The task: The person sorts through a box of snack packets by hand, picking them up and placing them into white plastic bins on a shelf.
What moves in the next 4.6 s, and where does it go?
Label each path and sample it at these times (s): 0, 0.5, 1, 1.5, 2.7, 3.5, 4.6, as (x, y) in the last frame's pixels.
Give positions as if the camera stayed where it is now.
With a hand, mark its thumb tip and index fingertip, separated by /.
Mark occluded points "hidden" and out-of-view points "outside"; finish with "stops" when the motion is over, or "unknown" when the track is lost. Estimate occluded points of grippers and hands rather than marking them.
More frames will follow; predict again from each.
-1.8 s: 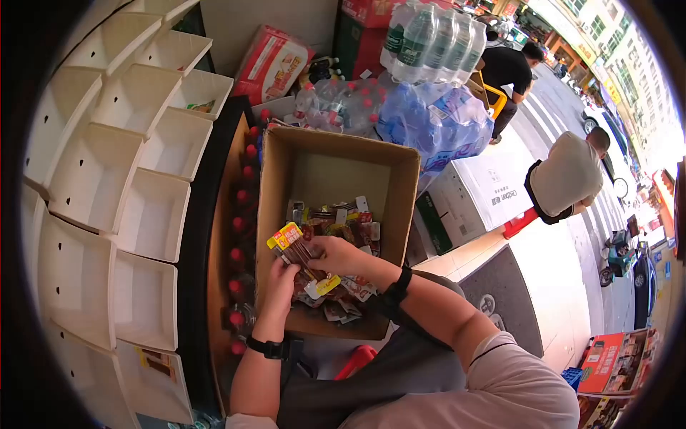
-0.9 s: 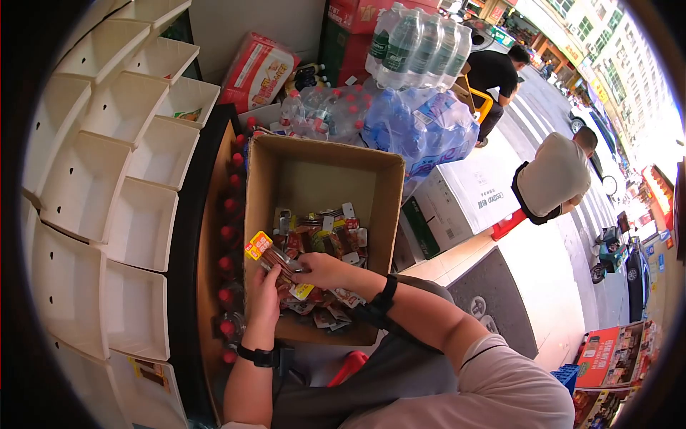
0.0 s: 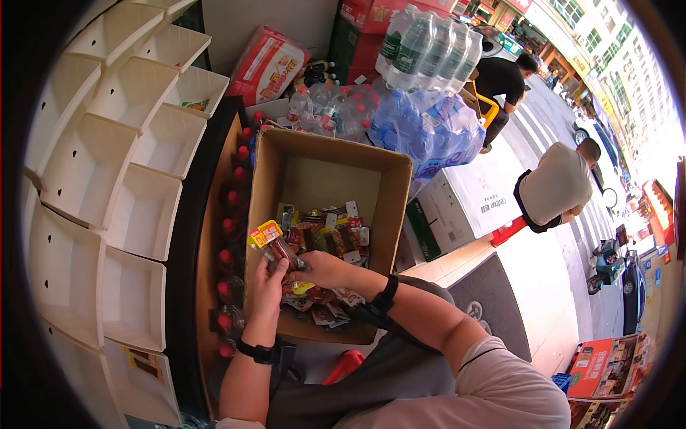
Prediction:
bunch of yellow-edged meat stick packets: (280, 254) (276, 255) (263, 257) (266, 260) (268, 259) (263, 258) (287, 269)
left hand: (283, 258)/(283, 249) (271, 254)/(268, 242) (252, 254)/(253, 248) (251, 254)/(254, 251) (254, 255)/(256, 250) (251, 251)/(253, 245) (281, 254)/(282, 248)
right hand: (291, 277)/(298, 269) (289, 278)/(292, 274) (337, 264)/(338, 253) (326, 267)/(322, 256) (339, 236)/(344, 231) (291, 272)/(296, 265) (289, 270)/(284, 246)

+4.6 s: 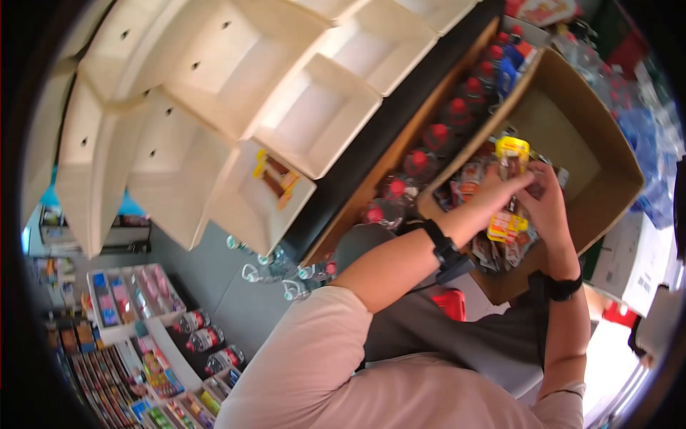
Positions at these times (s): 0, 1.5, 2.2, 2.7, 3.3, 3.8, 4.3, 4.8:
bunch of yellow-edged meat stick packets: (509, 188) (266, 190) stops
small bunch of yellow-edged meat stick packets: hidden hidden hidden hidden (505, 161) (541, 168) (491, 220) (264, 194)
left hand: (525, 172)/(524, 166) (488, 161)/(496, 163) (504, 161)/(503, 163) (497, 157)/(497, 159) (496, 160)/(496, 161) (522, 165)/(514, 169) (503, 215)/(503, 210) (245, 193)/(255, 190)
right hand: (518, 191)/(526, 166) (566, 184)/(569, 175) (523, 161)/(525, 148) (549, 173)/(550, 161) (496, 172)/(514, 165) (537, 178)/(545, 160) (527, 236)/(519, 201) (533, 225)/(536, 189)

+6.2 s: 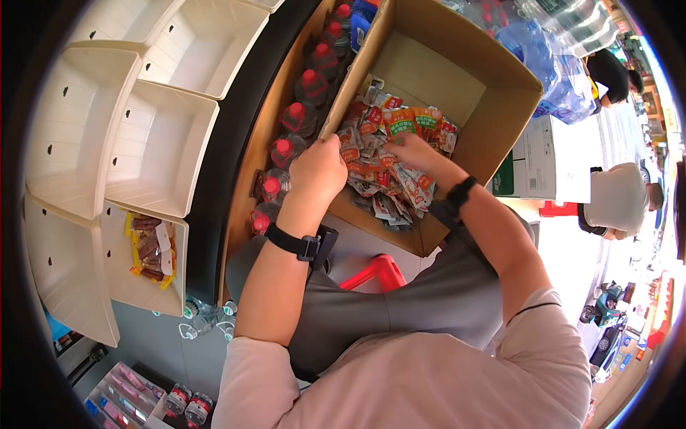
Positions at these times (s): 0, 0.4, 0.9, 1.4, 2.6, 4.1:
stack of orange and white snack packets: hidden hidden (395, 128) (377, 139) (361, 133) (389, 117)
left hand: (336, 156)/(333, 148) (328, 169)/(329, 160) (347, 143)/(334, 140) (369, 118)/(386, 123) (364, 116)/(363, 111) (392, 110)/(389, 101)
right hand: (384, 149)/(394, 143) (341, 148)/(347, 144) (394, 130)/(392, 126) (434, 138)/(428, 135) (422, 151)/(428, 135) (440, 114)/(434, 107)

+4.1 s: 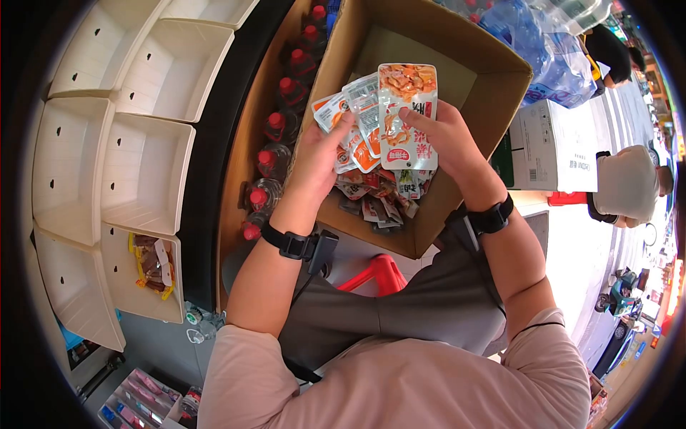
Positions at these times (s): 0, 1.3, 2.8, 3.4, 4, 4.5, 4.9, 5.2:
stack of orange and white snack packets: (349, 123) (336, 135) (362, 136) (360, 135) (364, 136) (352, 124) (359, 138) (358, 145)
large white snack pouch with food picture: (408, 116) (386, 138) stops
left hand: (349, 116)/(350, 106) (330, 116)/(337, 110) (351, 124)/(361, 119) (349, 126)/(355, 118) (337, 120)/(349, 113) (335, 117)/(337, 105) (349, 130)/(351, 121) (345, 124)/(350, 116)
right hand: (404, 113)/(400, 106) (410, 101)/(410, 98) (381, 121)/(376, 114) (395, 112)/(389, 108) (381, 131)/(378, 120) (381, 139)/(379, 129) (393, 131)/(394, 114) (372, 148)/(369, 135)

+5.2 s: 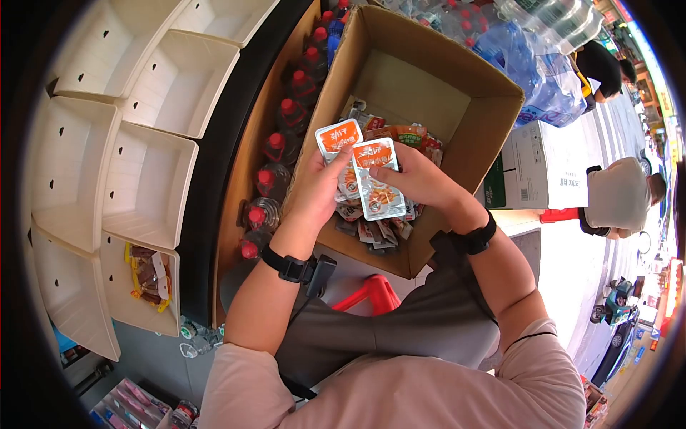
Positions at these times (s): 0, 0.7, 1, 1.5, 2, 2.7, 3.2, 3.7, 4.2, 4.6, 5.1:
stack of orange and white snack packets: (359, 168) (320, 149) (290, 146) (275, 152) (304, 154) (354, 142) (350, 145) (354, 155) (358, 170) (346, 162) (353, 154)
few orange and silver snack packets: hidden hidden hidden hidden (385, 171) (393, 129) (366, 140) (359, 161) (362, 181) (355, 174) (360, 170)
left hand: (348, 148)/(352, 140) (321, 135)/(313, 121) (275, 132)/(264, 120) (256, 135)/(252, 129) (283, 147)/(282, 136) (314, 134)/(350, 124) (356, 140)/(354, 124) (336, 133)/(359, 124) (360, 147)/(364, 141) (346, 138)/(349, 132) (351, 148)/(348, 130)
right hand: (372, 172)/(369, 159) (382, 130)/(385, 138) (352, 189)/(355, 162) (344, 183)/(336, 165) (395, 167)/(390, 149) (405, 147)/(403, 126) (418, 127)/(415, 116) (375, 171)/(376, 142) (365, 170)/(379, 129) (357, 170)/(369, 145) (358, 164)/(360, 153)

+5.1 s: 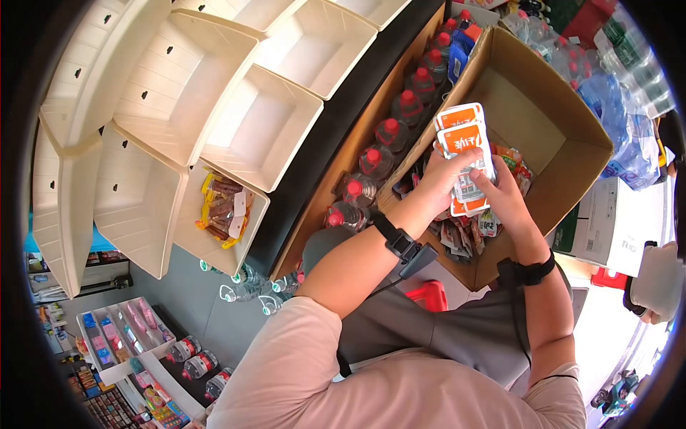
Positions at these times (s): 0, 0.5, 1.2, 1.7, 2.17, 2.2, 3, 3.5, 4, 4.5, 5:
stack of orange and white snack packets: (465, 159) (450, 142) (456, 139) (453, 143) (280, 122) (272, 127) (262, 126) stops
few orange and silver snack packets: (467, 175) (460, 166) (463, 168) (461, 171) (286, 117) (278, 121) stops
small bunch of orange and white snack packets: hidden hidden hidden hidden hidden hidden (461, 149) (461, 149) (460, 142) (480, 143) (503, 175)
left hand: (477, 152)/(475, 136) (461, 133)/(464, 122) (474, 147)/(471, 125) (471, 143)/(469, 127) (275, 126)/(304, 111) (266, 131)/(295, 116) (416, 127)/(421, 129) (406, 121)/(412, 123) (413, 133)/(419, 133) (420, 133)/(426, 135) (450, 142)/(452, 130)
right hand: (477, 167)/(477, 159) (492, 157)/(479, 155) (505, 155)/(482, 150) (507, 156)/(477, 163) (502, 161)/(478, 171) (501, 162)/(478, 172) (451, 202)/(461, 185) (435, 173)/(448, 158) (462, 159)/(461, 136) (483, 153)/(483, 140) (508, 180)/(497, 168)

